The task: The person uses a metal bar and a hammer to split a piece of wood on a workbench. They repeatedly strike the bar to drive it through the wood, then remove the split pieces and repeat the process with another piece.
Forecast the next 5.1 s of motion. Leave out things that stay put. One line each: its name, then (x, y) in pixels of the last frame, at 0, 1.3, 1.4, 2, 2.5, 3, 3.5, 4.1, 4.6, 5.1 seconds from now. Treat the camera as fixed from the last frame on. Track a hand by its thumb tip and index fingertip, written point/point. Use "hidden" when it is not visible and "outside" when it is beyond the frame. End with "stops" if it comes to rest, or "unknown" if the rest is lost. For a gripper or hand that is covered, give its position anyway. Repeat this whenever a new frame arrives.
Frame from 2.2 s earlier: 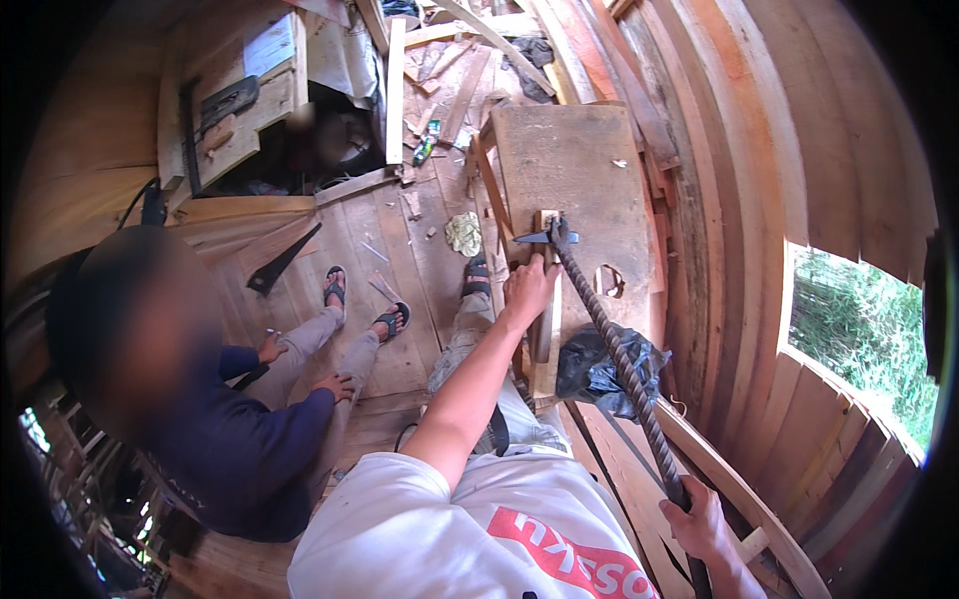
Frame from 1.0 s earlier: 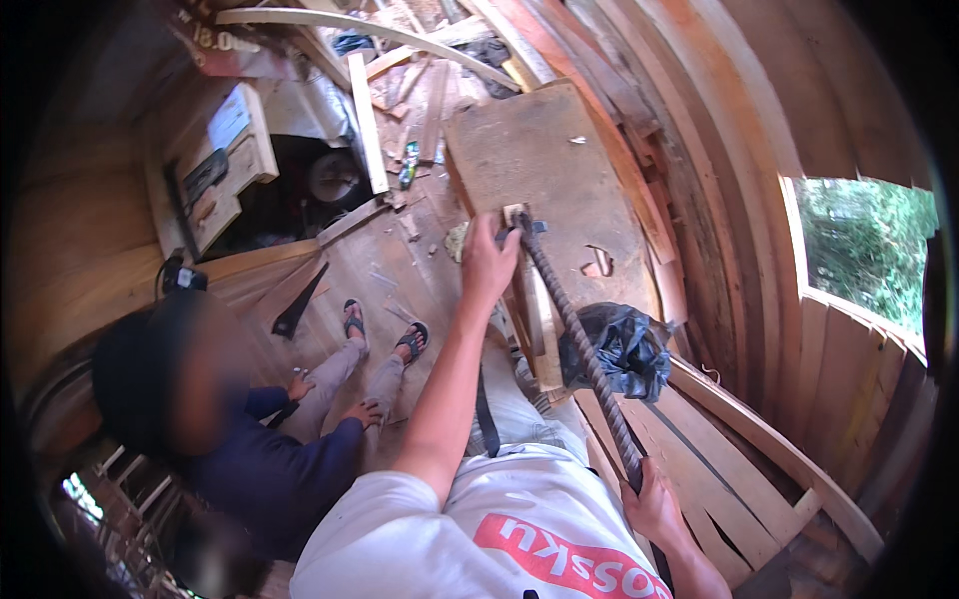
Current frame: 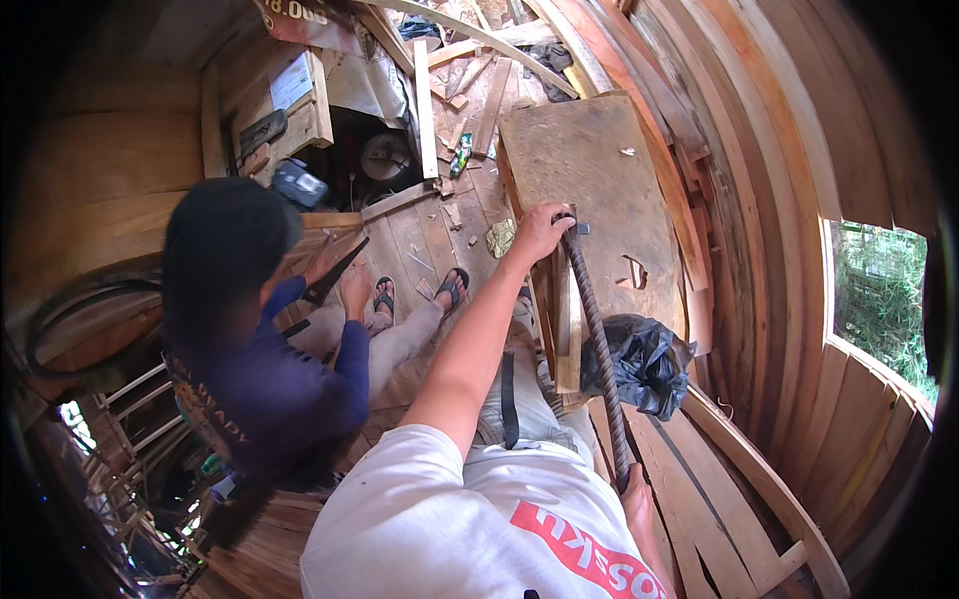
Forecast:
ribbed metal crowbar: (607, 374) (594, 367) (593, 366) (585, 366) (583, 364) (589, 369) (591, 361) (586, 360) (582, 356) (596, 347)
left hand: (571, 221)/(568, 214) (573, 223)/(572, 215) (572, 224)/(572, 216) (571, 228)/(572, 220) (572, 231)/(572, 220) (589, 231)/(588, 217) (596, 232)/(596, 222) (599, 236)/(597, 226) (601, 240)/(602, 229) (591, 229)/(597, 230)
right hand: (613, 483)/(629, 476) (597, 474)/(609, 474) (595, 472)/(606, 472) (593, 470)/(600, 467) (588, 473)/(597, 469) (586, 473)/(594, 467) (587, 460)/(596, 451) (585, 448)/(595, 438) (585, 440)/(584, 436) (592, 437)/(591, 433)

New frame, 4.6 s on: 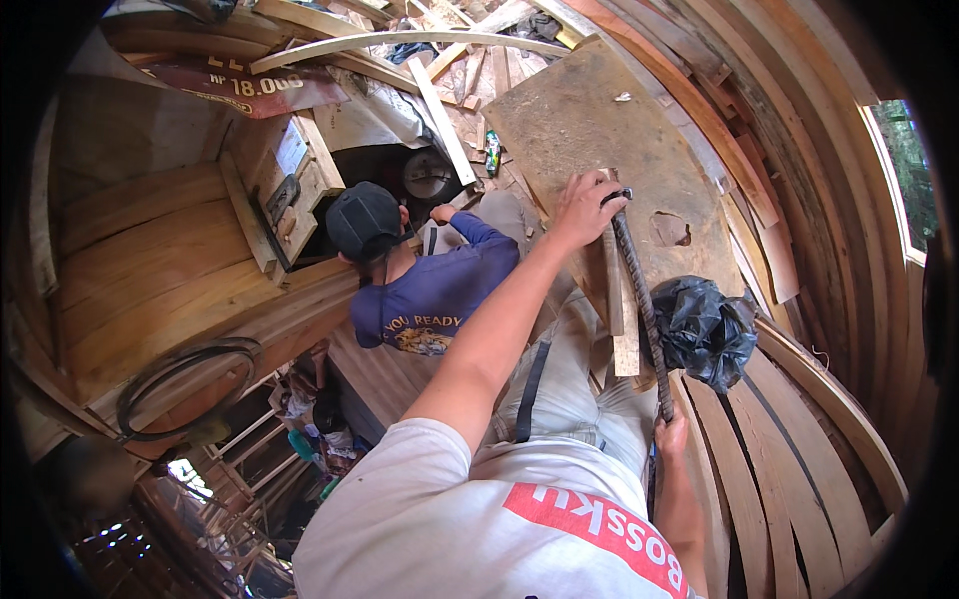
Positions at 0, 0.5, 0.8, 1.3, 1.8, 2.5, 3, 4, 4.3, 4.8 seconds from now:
ribbed metal crowbar: (650, 329) (663, 317) (670, 321) (652, 367) (641, 435) (656, 370) (692, 343) (762, 379) (794, 372) (873, 280)
left hand: (620, 203)/(619, 191) (609, 194)/(617, 193) (611, 193)/(621, 189) (579, 151)/(583, 156) (717, 329)/(725, 327) (536, 319)/(540, 314) (553, 407)/(552, 403) (515, 397)/(518, 396) (503, 398)/(507, 397) (546, 396)/(547, 396)
right hand: (665, 420)/(665, 416) (673, 416)/(670, 412) (683, 436)/(682, 431) (667, 483)/(675, 474) (664, 497)/(669, 491) (694, 468)/(701, 460) (712, 445)/(711, 441) (763, 417)/(778, 412) (801, 408)/(820, 399) (876, 295)/(891, 280)

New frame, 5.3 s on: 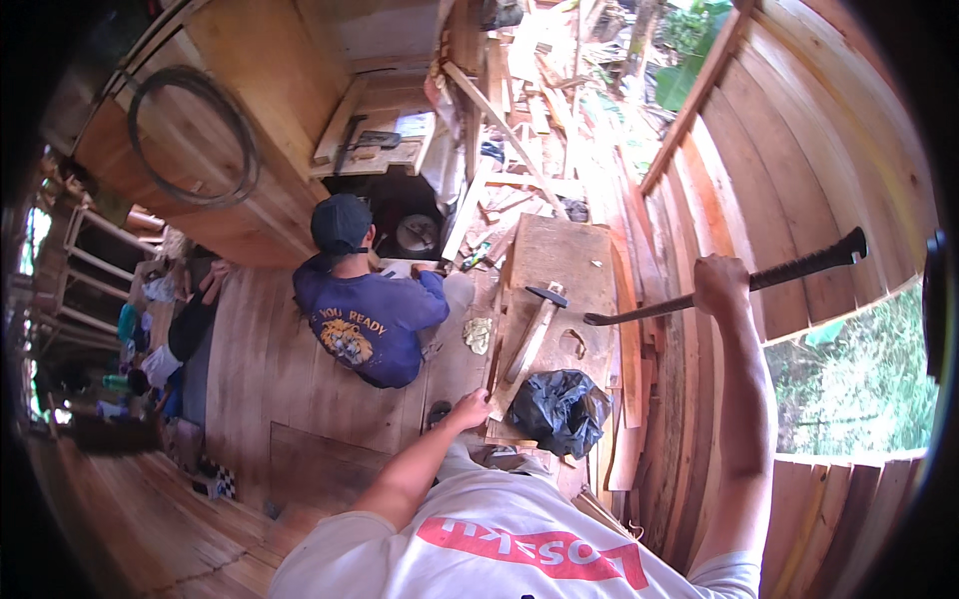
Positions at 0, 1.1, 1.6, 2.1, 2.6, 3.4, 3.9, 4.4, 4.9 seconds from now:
ribbed metal crowbar: (725, 291) (681, 229) (634, 211) (650, 218) (667, 225) (700, 265) (699, 301) (708, 302) (712, 266)
left hand: (493, 406)/(487, 396) (504, 409)/(500, 402) (454, 456)/(452, 452) (450, 449)/(448, 444) (469, 464)/(461, 462) (445, 499)/(442, 499) (432, 503)/(432, 506) (430, 503)/(430, 507) (434, 490)/(432, 492)
right hand: (709, 292)/(710, 286) (655, 230)/(656, 231) (613, 222)/(617, 225) (632, 225)/(634, 224) (644, 227)/(644, 228) (683, 265)/(680, 260) (676, 303)/(676, 298) (685, 303)/(687, 294) (693, 270)/(691, 265)

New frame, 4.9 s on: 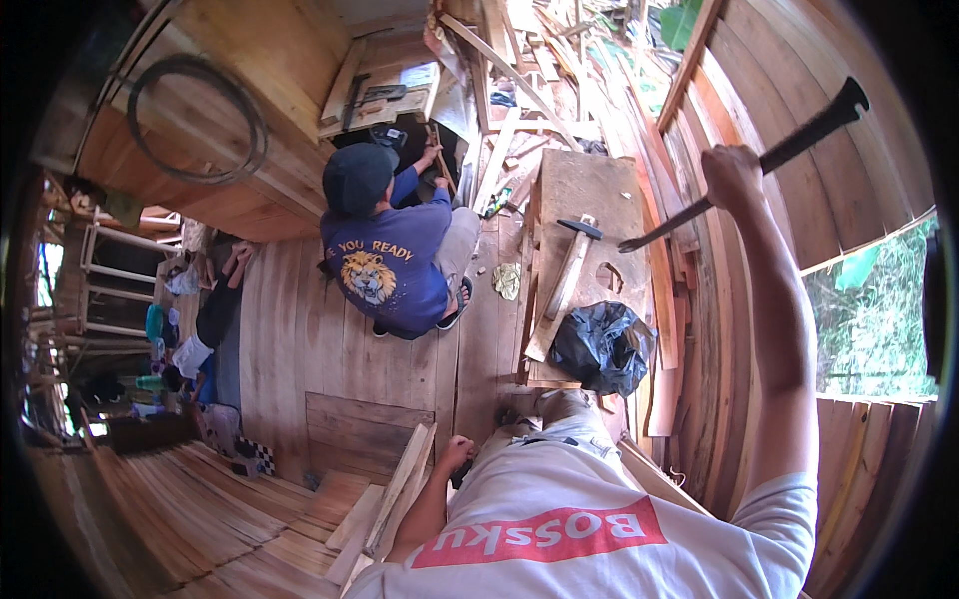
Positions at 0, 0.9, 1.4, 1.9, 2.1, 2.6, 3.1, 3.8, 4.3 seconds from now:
ribbed metal crowbar: (740, 177) (755, 178) (756, 211) (735, 203) (732, 196) (734, 191) (737, 201) (737, 201) (722, 194)
left hand: (473, 441)/(471, 443) (521, 353)/(509, 344) (543, 338)/(528, 315) (553, 337)/(537, 312) (557, 336)/(539, 310) (560, 333)/(541, 316) (563, 345)/(542, 317) stops
right hand: (721, 182)/(719, 176) (736, 177)/(732, 179) (758, 210)/(750, 201) (746, 199)/(738, 186) (742, 191)/(731, 174) (741, 186)/(728, 170) (745, 197)/(734, 180) (742, 199)/(735, 180) (733, 190)/(728, 181)

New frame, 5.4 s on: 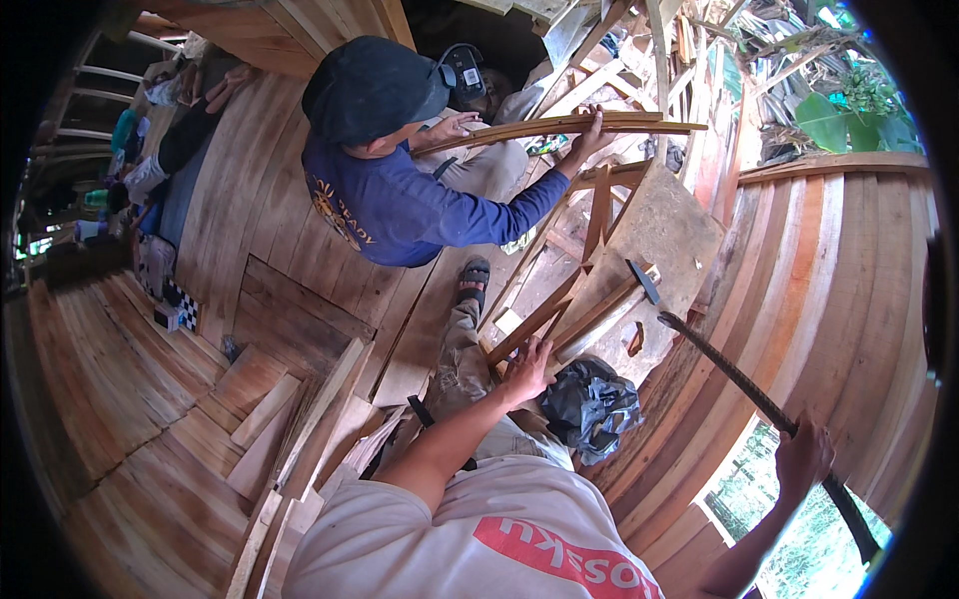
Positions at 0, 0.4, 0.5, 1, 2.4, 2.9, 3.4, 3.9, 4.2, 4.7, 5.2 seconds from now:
ribbed metal crowbar: (779, 419) (768, 421) (759, 417) (737, 417) (751, 416) (774, 409) (771, 409) (760, 445) (733, 465) (645, 450) (640, 436)
wooden-handled hammer: (611, 310) (611, 310) (611, 310) (611, 310) (611, 310) (611, 310) (611, 310) (611, 310) (603, 300) (602, 305) (560, 338)
left hand: (553, 382)/(550, 341) (552, 382)/(550, 345) (552, 346)/(548, 327) (554, 166)/(532, 143) (593, 228)/(593, 199) (584, 358)/(572, 307) (586, 363)/(576, 305) (580, 352)/(568, 306) (557, 337)/(557, 302) (555, 330)/(549, 312) (516, 367)/(506, 346)
right hand: (788, 445)/(806, 416) (786, 450)/(800, 439) (783, 457)/(796, 449) (775, 470)/(784, 473) (791, 450)/(796, 457) (799, 449)/(811, 433) (795, 449)/(807, 434) (768, 465)/(779, 459) (736, 486)/(744, 482) (632, 498)/(636, 496) (629, 478)/(631, 477)

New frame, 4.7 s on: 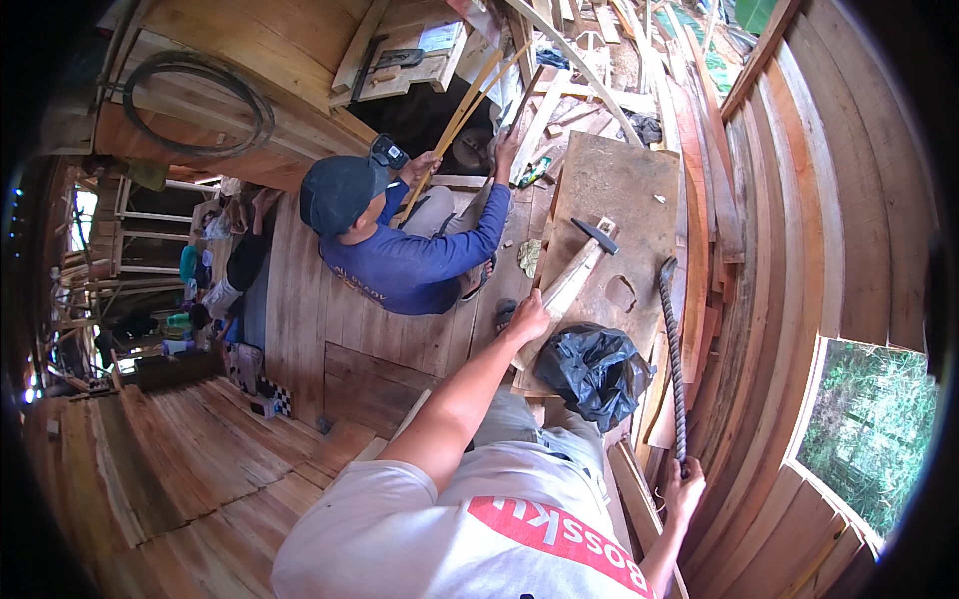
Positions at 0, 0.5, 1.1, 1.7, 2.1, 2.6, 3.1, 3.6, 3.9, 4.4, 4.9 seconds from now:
ribbed metal crowbar: (679, 404) (666, 390) (649, 385) (643, 382) (642, 380) (638, 388) (628, 406) (624, 393) (632, 388) (661, 314) (647, 277)
wooden-handled hammer: (569, 273) (542, 314) (535, 331) (535, 333) (531, 339) (527, 345) (507, 363) (474, 388) (481, 381) (488, 385) (456, 413)
left hand: (545, 313)/(536, 299) (521, 356)/(510, 341) (516, 379)/(502, 360) (521, 384)/(502, 363) (516, 386)/(500, 373) (514, 387)/(505, 384) (492, 395)/(486, 392) (463, 420)/(457, 416) (472, 418)/(469, 409) (472, 423)/(465, 417) (457, 453)/(450, 445)
right hand: (677, 462)/(685, 461) (667, 440)/(672, 439) (642, 437)/(646, 445) (626, 433)/(629, 443) (623, 433)/(622, 439) (621, 434)/(623, 443) (610, 427)/(613, 438) (606, 423)/(606, 428) (617, 423)/(615, 429) (654, 356)/(655, 362) (641, 306)/(651, 308)

